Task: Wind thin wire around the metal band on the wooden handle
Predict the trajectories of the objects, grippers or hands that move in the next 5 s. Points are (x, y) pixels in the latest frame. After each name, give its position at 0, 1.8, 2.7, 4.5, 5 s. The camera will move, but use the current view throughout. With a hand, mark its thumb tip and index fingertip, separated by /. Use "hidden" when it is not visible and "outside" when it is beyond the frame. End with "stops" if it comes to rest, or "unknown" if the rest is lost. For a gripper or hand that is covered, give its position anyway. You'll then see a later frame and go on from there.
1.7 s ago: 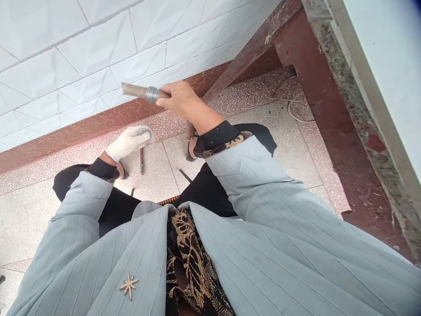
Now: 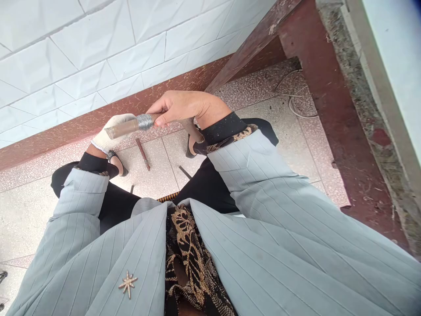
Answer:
wooden handle with metal band: (154, 119) (157, 109) (155, 121) (159, 119) (162, 116)
thin silver wire: hidden hidden hidden (145, 132) (150, 142)
left hand: (136, 127)/(135, 129) (140, 123)/(139, 128) (141, 127)/(140, 132) (142, 132)/(144, 135) (150, 146)/(146, 152)
right hand: (156, 127)/(154, 128) (154, 121)/(154, 120) (150, 133)/(155, 130) (160, 130)/(158, 130) (163, 121)/(168, 121)

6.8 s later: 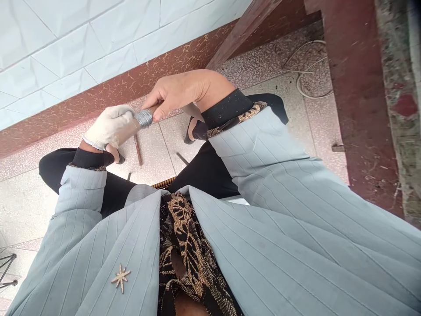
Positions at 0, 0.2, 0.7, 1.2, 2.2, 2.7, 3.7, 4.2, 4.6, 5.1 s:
wooden handle with metal band: (150, 114) (155, 60) (156, 116) (153, 88) (155, 96) (158, 72) (154, 86) (152, 117) (157, 64) (156, 124)
thin silver wire: (135, 114) (129, 98) (141, 126) (133, 110) (136, 115) (142, 114) (146, 118) (138, 115) (142, 103) (138, 121)
left hand: (133, 114)/(131, 121) (134, 107)/(132, 120) (137, 126)/(137, 133) (132, 106)/(135, 119) (138, 110)/(134, 118) (140, 122)/(139, 129) (145, 125)/(142, 132) (137, 116)/(134, 122) (138, 118)/(136, 125) (134, 122)/(134, 126)
right hand: (134, 101)/(151, 114) (139, 54)/(149, 77) (162, 119)/(164, 118) (140, 98)/(151, 102) (152, 111)/(146, 110) (156, 83)/(155, 84) (157, 95)/(157, 93) (136, 111)/(155, 120) (148, 71)/(151, 76) (161, 127)/(160, 129)

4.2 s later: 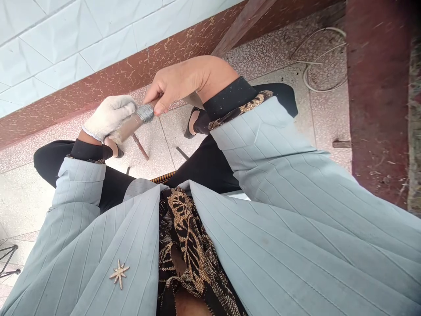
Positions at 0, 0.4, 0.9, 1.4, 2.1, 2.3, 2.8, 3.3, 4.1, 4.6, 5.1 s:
wooden handle with metal band: (151, 109) (158, 49) (156, 117) (151, 118) (152, 104) (161, 91) (159, 135) (155, 115) (153, 99) (156, 126) (151, 105)
thin silver wire: (137, 106) (141, 93) (137, 113) (136, 109) (143, 117) (144, 120) (139, 123) (136, 119) (132, 111) (145, 130) (137, 117)
left hand: (136, 107)/(133, 114) (137, 110)/(135, 117) (133, 113)/(132, 119) (132, 109)/(131, 114) (139, 117)/(140, 125) (143, 127)/(141, 133) (135, 125)/(136, 130) (139, 126)/(141, 129) (132, 112)/(133, 119) (143, 133)/(141, 138) (137, 118)/(138, 124)
right hand: (135, 102)/(155, 112) (148, 57)/(151, 64) (161, 119)/(160, 122) (150, 124)/(160, 124) (140, 111)/(150, 112) (151, 99)/(159, 102) (157, 146)/(163, 141) (148, 123)/(157, 122) (137, 103)/(151, 107) (156, 130)/(159, 128) (140, 116)/(151, 117)

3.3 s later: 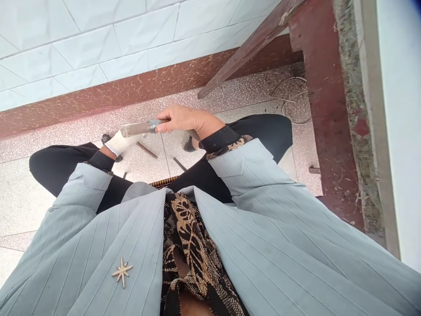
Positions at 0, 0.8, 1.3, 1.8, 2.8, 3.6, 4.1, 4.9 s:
wooden handle with metal band: (160, 125) (162, 110) (158, 134) (159, 115) (165, 115) (160, 136) (167, 98) (159, 114)
thin silver wire: (142, 126) (140, 118) (148, 137) (142, 125) (146, 125) (149, 135) (153, 122) (137, 121)
left hand: (143, 133)/(144, 136) (140, 119)/(139, 126) (146, 140)/(144, 144) (143, 125)/(143, 131) (148, 127)/(150, 133) (147, 137)/(144, 143) (152, 130)/(151, 135) (138, 117)/(137, 123)
right hand: (154, 130)/(162, 131) (146, 112)/(158, 117) (159, 139)/(161, 137) (147, 123)/(157, 125) (151, 116)/(159, 121) (161, 142)/(163, 143) (158, 94)/(164, 103) (147, 123)/(151, 120)

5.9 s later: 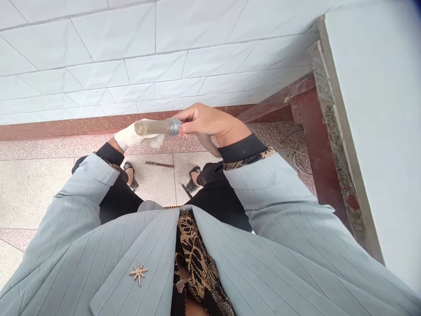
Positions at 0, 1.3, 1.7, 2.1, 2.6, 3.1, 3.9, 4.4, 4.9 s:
wooden handle with metal band: (180, 127) (192, 105) (183, 124) (179, 143) (187, 119) (184, 126) (180, 137) (204, 96) (179, 145)
thin silver wire: (160, 140) (166, 124) (167, 138) (163, 135) (171, 138) (164, 135) (165, 133) (173, 128) (166, 135)
left hand: (167, 133)/(159, 141) (165, 135)/(162, 141) (164, 141)/(162, 145) (162, 134)/(161, 138) (168, 140)/(165, 144) (169, 131)/(165, 137) (165, 134)/(162, 139) (174, 132)/(169, 138) (165, 136)/(161, 140)
right hand: (163, 125)/(172, 129) (175, 111)/(174, 114) (180, 129)/(183, 127) (177, 146)/(174, 145) (183, 124)/(185, 121) unknown

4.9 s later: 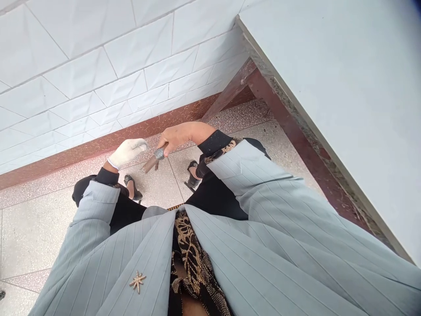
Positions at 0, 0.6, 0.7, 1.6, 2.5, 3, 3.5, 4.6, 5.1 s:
wooden handle with metal band: (162, 151) (156, 113) (155, 115) hidden (162, 138) (168, 139) (165, 136) (163, 140) (168, 141)
thin silver wire: (147, 145) (146, 137) (146, 139) (146, 153) (148, 151) (150, 154) hidden (149, 151) (156, 157)
left hand: (146, 146)/(145, 150) (145, 142)/(145, 147) (144, 144)/(144, 148) (146, 153)/(146, 157) (149, 153)/(148, 158) (148, 158)/(145, 162) unknown
right hand: (166, 154)/(163, 155) (151, 123)/(141, 112) (149, 124)/(141, 106) unknown

